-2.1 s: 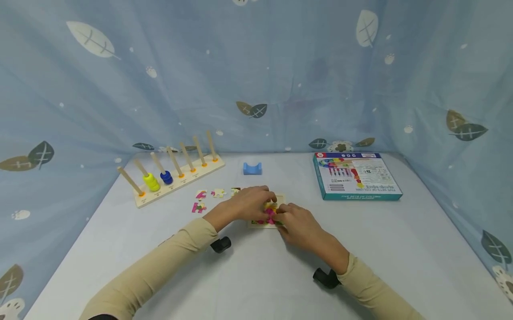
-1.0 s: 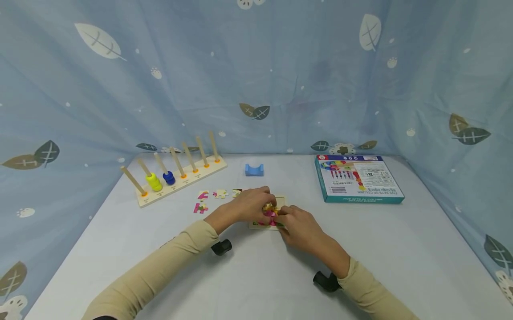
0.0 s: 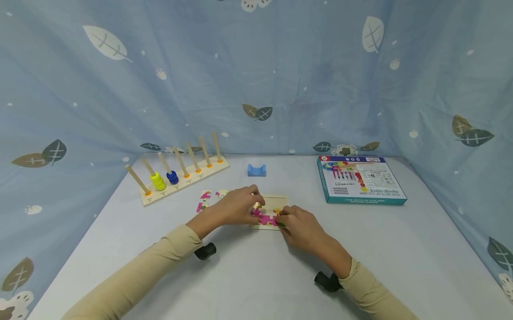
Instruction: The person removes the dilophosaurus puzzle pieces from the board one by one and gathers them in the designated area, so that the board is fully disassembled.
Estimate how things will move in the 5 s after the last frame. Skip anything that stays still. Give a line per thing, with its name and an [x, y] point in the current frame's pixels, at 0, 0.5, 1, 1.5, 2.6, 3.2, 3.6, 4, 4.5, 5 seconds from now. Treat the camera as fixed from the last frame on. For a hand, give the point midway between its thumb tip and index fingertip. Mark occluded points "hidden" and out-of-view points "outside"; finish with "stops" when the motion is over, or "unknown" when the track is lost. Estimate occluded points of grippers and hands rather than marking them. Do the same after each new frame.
pink and yellow puzzle piece: [256, 210] [241, 206] [226, 206] [220, 206] stops
left hand: [259, 216] [243, 211] [227, 210] [222, 211] [220, 211] [225, 209] [236, 209] [255, 208] [274, 212] [281, 214]

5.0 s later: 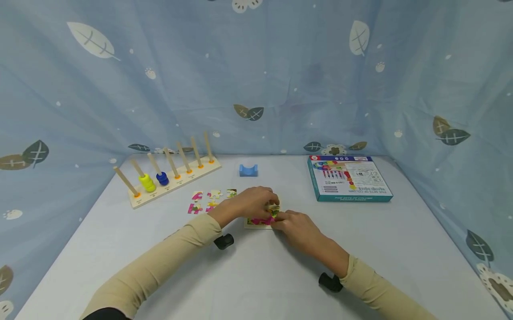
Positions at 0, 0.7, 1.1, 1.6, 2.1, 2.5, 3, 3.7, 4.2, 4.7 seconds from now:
green and orange puzzle piece: [273, 210] [274, 210] [274, 209] [275, 209] [274, 209] [261, 203] [244, 202] [232, 205] stops
left hand: [273, 213] [275, 214] [276, 214] [273, 211] [274, 209] [261, 205] [243, 202] [230, 207] stops

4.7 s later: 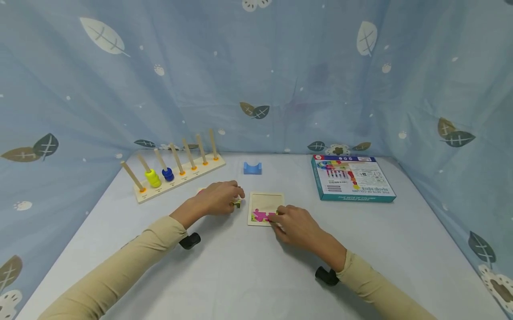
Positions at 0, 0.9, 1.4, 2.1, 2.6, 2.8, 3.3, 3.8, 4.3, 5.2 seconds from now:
pink and green corner puzzle piece: [258, 215] [259, 216] [259, 215] [253, 210] [238, 212] [233, 211] [219, 210] [204, 210] [193, 215] [193, 217]
left hand: [236, 204] [259, 219] [259, 220] [255, 217] [240, 217] [236, 217] [222, 216] [206, 215] [195, 220] [195, 221]

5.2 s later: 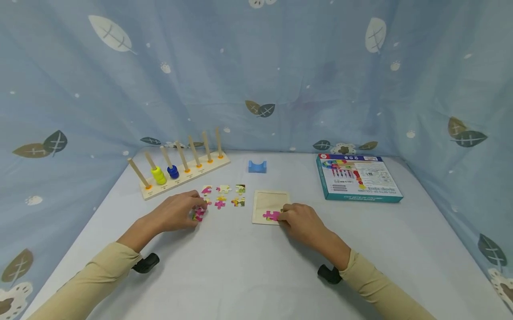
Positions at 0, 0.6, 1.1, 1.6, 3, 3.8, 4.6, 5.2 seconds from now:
mostly pink puzzle piece: [270, 215] [270, 215] [270, 215] [273, 215] [272, 213] [231, 196] [216, 213] [217, 214]
left hand: [200, 219] [235, 212] [269, 214] [274, 217] [273, 216] [233, 199] [218, 217] [218, 219]

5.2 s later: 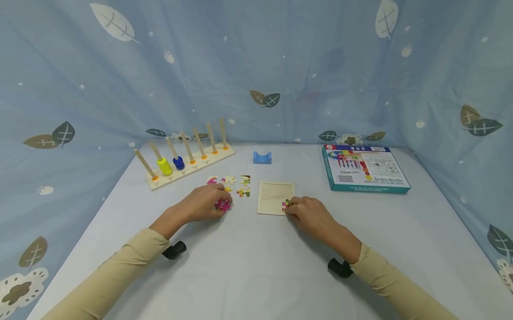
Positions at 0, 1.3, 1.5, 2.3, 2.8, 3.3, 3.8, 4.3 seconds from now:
lime and pink corner puzzle piece: [285, 205] [285, 205] [285, 205] [289, 205] [289, 204] [278, 196] [248, 196] [243, 204]
left hand: [224, 210] [260, 203] [275, 204] [288, 210] [290, 211] [279, 202] [250, 202] [242, 210]
right hand: [286, 217] [291, 218] [292, 218] [287, 200] [287, 201] stops

